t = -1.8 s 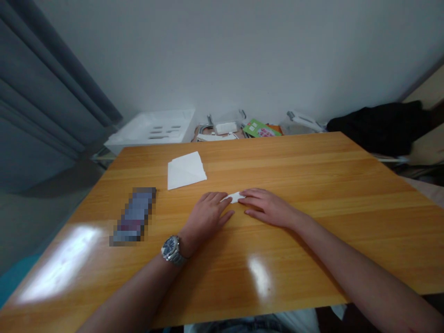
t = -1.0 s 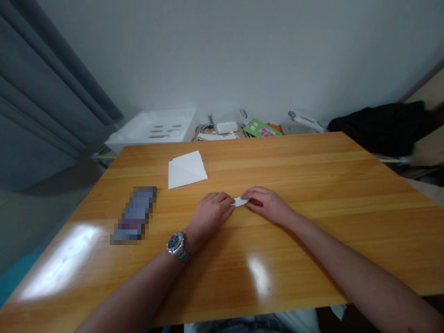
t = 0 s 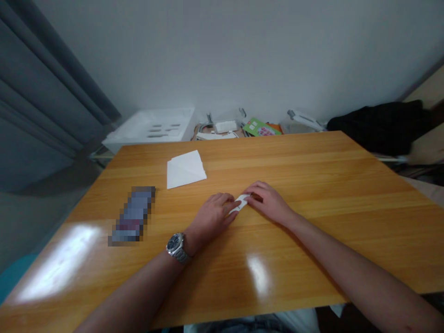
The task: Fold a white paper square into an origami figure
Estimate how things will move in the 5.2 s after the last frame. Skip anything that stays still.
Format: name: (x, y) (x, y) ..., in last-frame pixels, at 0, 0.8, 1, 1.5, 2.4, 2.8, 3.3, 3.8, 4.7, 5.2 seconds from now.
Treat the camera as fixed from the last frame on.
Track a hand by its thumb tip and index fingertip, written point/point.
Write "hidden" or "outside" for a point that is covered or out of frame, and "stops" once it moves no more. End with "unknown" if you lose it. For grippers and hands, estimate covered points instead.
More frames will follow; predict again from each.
left hand: (237, 212)/(242, 204) (234, 203)/(235, 199) (234, 204)/(234, 198) (234, 204)/(234, 197) (235, 205)/(236, 195) (235, 205)/(237, 196) (235, 204)/(235, 199) (234, 205)/(234, 200) (233, 203)/(232, 204) (234, 207)/(236, 203)
right hand: (246, 198)/(243, 195) (241, 205)/(238, 204) (239, 205)/(239, 200) (240, 204)/(240, 194) (241, 206)/(241, 197) (241, 206)/(241, 197) (241, 207)/(241, 198) (241, 204)/(242, 199) (241, 205)/(241, 203) (240, 205)/(241, 205)

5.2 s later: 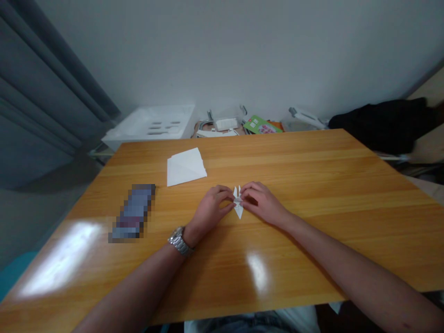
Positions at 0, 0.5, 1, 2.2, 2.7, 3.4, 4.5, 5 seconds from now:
left hand: (235, 204)/(236, 201) (235, 205)/(235, 204) (236, 210)/(238, 206) (233, 216)/(240, 205) (231, 215)/(237, 205) (232, 204)/(235, 197) (234, 200)/(232, 200) (235, 198)/(231, 202)
right hand: (240, 202)/(242, 202) (243, 206)/(241, 206) (246, 208)/(239, 208) (247, 211)/(238, 207) (245, 207)/(239, 207) (241, 206)/(245, 198) (239, 209)/(238, 208) (238, 207)/(239, 211)

